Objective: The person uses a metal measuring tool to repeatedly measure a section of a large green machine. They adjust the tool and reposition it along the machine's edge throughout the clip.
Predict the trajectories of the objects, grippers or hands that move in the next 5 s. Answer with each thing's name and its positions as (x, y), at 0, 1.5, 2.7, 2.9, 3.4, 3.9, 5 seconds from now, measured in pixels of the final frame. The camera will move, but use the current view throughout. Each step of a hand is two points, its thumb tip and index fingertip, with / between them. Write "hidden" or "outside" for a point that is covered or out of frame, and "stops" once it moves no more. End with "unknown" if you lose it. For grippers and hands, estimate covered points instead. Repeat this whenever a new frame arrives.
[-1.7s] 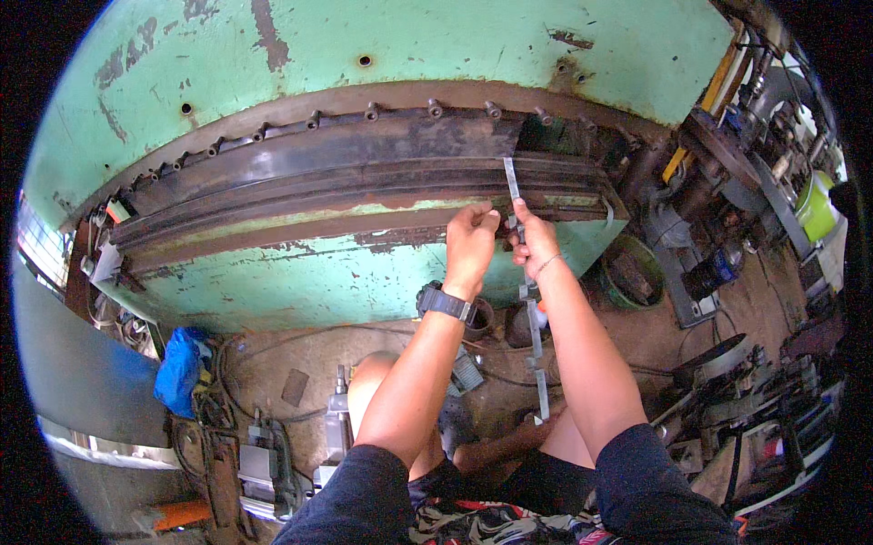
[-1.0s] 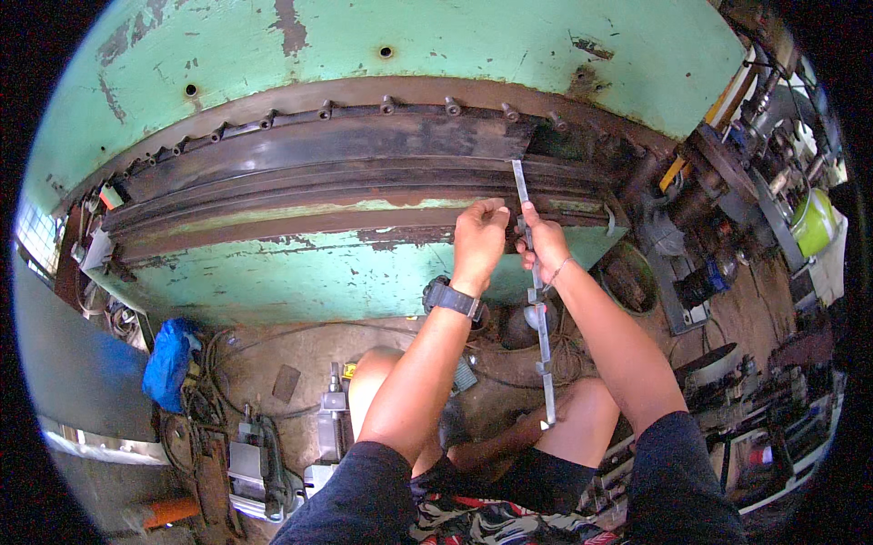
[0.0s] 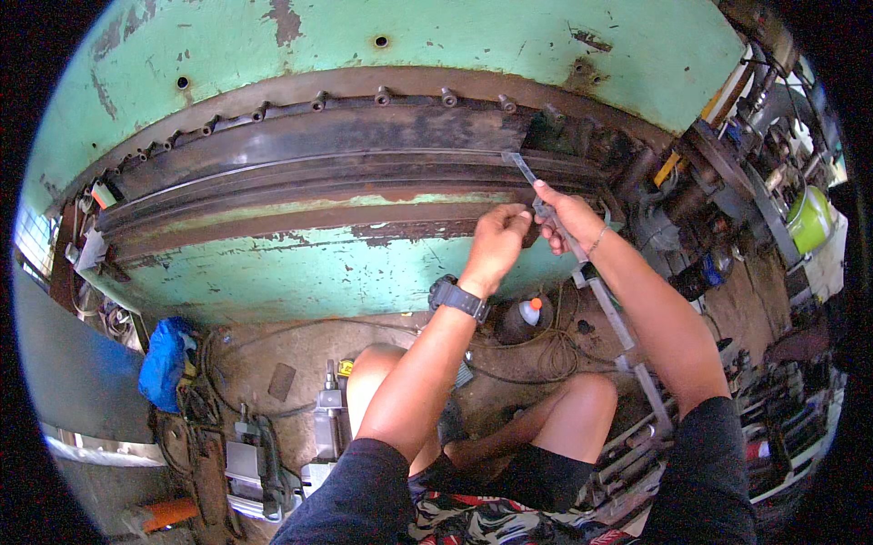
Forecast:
bent metal strip with notches: (584, 270) (607, 253) (607, 243) (610, 241) (609, 235) stops
left hand: (528, 215)/(527, 212) (588, 254)/(593, 243) (585, 254)/(589, 243) (582, 251)/(587, 241) (566, 248)/(569, 241) (559, 248)/(562, 242) (560, 249)/(562, 246)
right hand: (537, 180)/(540, 220) (611, 226)/(598, 193) (640, 265)/(631, 256) (640, 260)/(632, 251) (647, 254)/(637, 244) stops

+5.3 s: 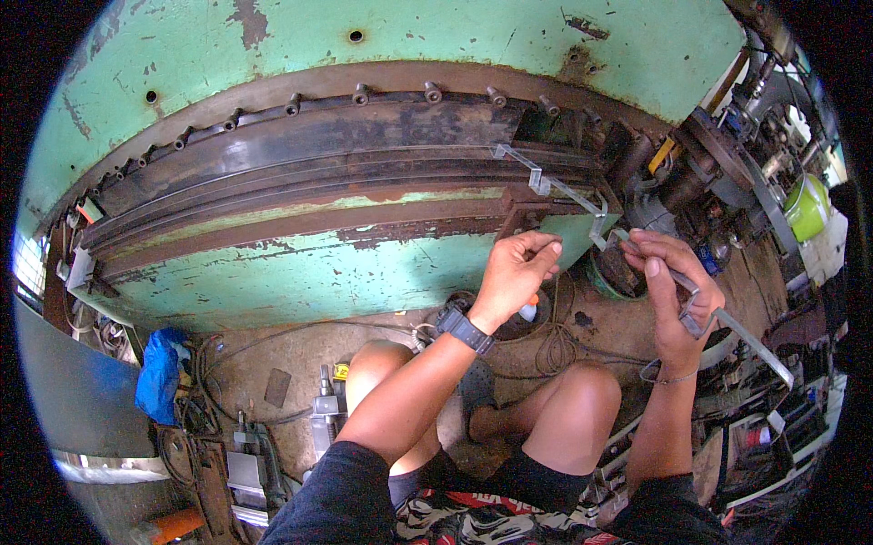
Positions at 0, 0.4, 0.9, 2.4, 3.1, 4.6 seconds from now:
bent metal strip with notches: (615, 234) (615, 234) (625, 204) (626, 194) (628, 189) (627, 185)
right hand: (652, 259)/(642, 249) (652, 257)/(643, 247) (667, 226)/(654, 211) (667, 194)/(653, 187) (672, 194)/(659, 185) (675, 189)/(659, 181)

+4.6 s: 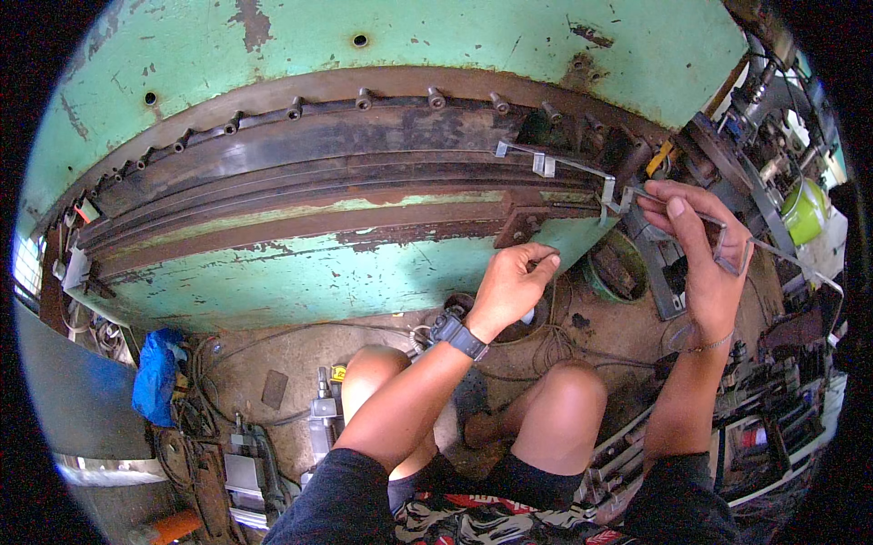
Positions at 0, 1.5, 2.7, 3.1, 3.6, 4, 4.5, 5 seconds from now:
bent metal strip with notches: (629, 193) (631, 203) (561, 250) (498, 268) (506, 241) (497, 233) (487, 232) (465, 256)
left hand: (554, 261)/(554, 260) (547, 263)/(544, 259) (474, 188)/(496, 192) (513, 200)/(512, 200) (508, 199)/(504, 197) (496, 190)/(490, 191) (491, 180)/(479, 181) (499, 188)/(481, 199)
right hand: (675, 198)/(660, 190) (669, 203)/(656, 198) (636, 301)/(628, 298) (561, 311)/(544, 324) (516, 198)/(506, 195) (503, 177)/(493, 183) (510, 168)/(498, 176) (509, 167)/(495, 177)

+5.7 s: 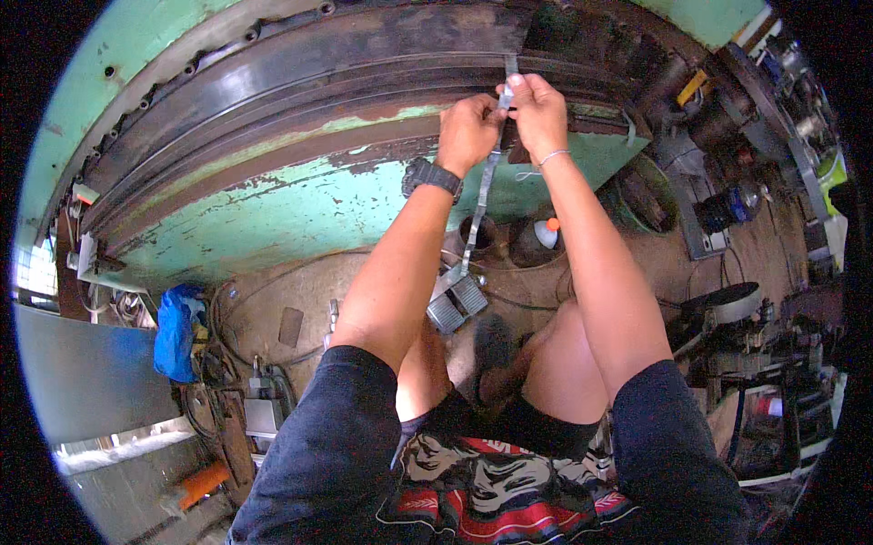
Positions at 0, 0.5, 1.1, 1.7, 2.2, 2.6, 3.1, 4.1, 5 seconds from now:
bent metal strip with notches: (486, 184) (474, 186) (498, 167) (490, 187) stops
left hand: (504, 113)/(499, 112) (504, 109)/(492, 119) (490, 93)/(482, 109) (489, 107)/(481, 123) (482, 107)/(475, 122) stops
right hand: (510, 78)/(504, 87) (513, 84)/(508, 93) (497, 68)/(514, 82) (497, 69)/(511, 91) (490, 68)/(502, 84) stops

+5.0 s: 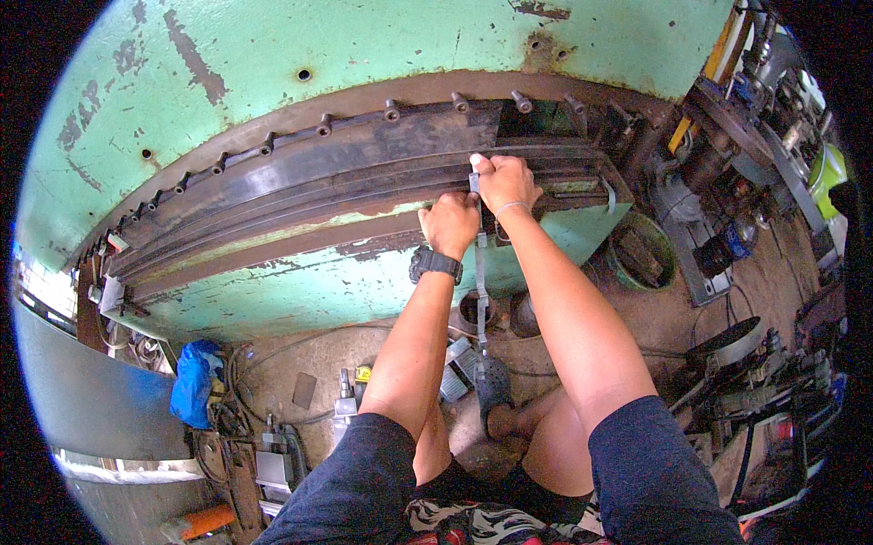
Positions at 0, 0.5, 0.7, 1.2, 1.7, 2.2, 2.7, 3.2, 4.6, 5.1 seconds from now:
right hand: (476, 158)/(488, 169) (476, 157)/(488, 171) (476, 155)/(486, 171) (474, 157)/(484, 174) (476, 158)/(486, 175) (475, 157)/(484, 176) (477, 148)/(485, 165) (499, 236)/(502, 248) (476, 265)/(476, 264) (479, 264)/(477, 260)

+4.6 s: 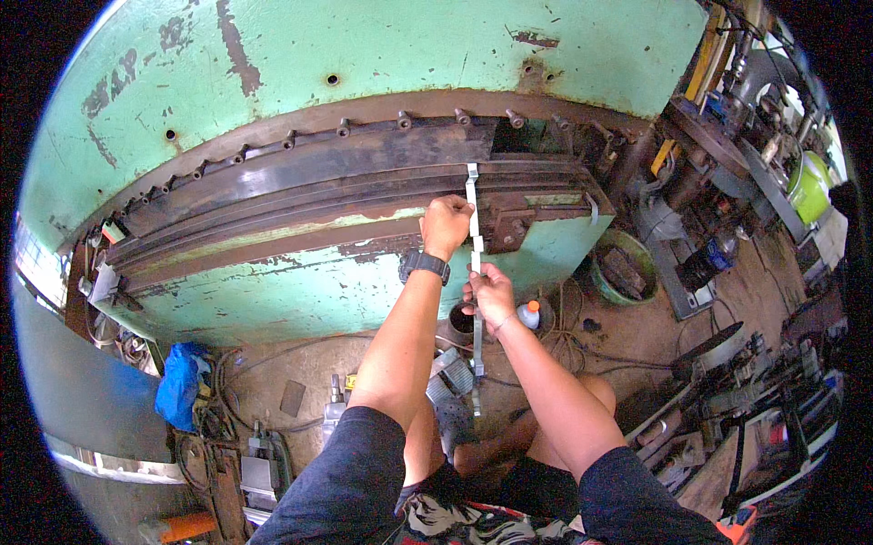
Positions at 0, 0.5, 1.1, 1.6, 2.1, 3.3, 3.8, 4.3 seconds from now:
bent metal strip with notches: (476, 272) (479, 268) (477, 267) (494, 262) (494, 282) (536, 342) (455, 345) (429, 358)
left hand: (471, 206)/(465, 207) (473, 206)/(467, 206) (474, 206)/(468, 204) (497, 218)/(494, 213) (489, 239)/(486, 235) (458, 217)/(466, 222) (390, 186)/(404, 191) (388, 185)/(391, 188)
right hand: (469, 272)/(469, 272) (472, 271)/(469, 268) (471, 271)/(467, 268) (483, 277)/(479, 275) (479, 303)/(479, 300) (517, 311)/(500, 298) (428, 311)/(416, 298) (409, 314)/(396, 298)

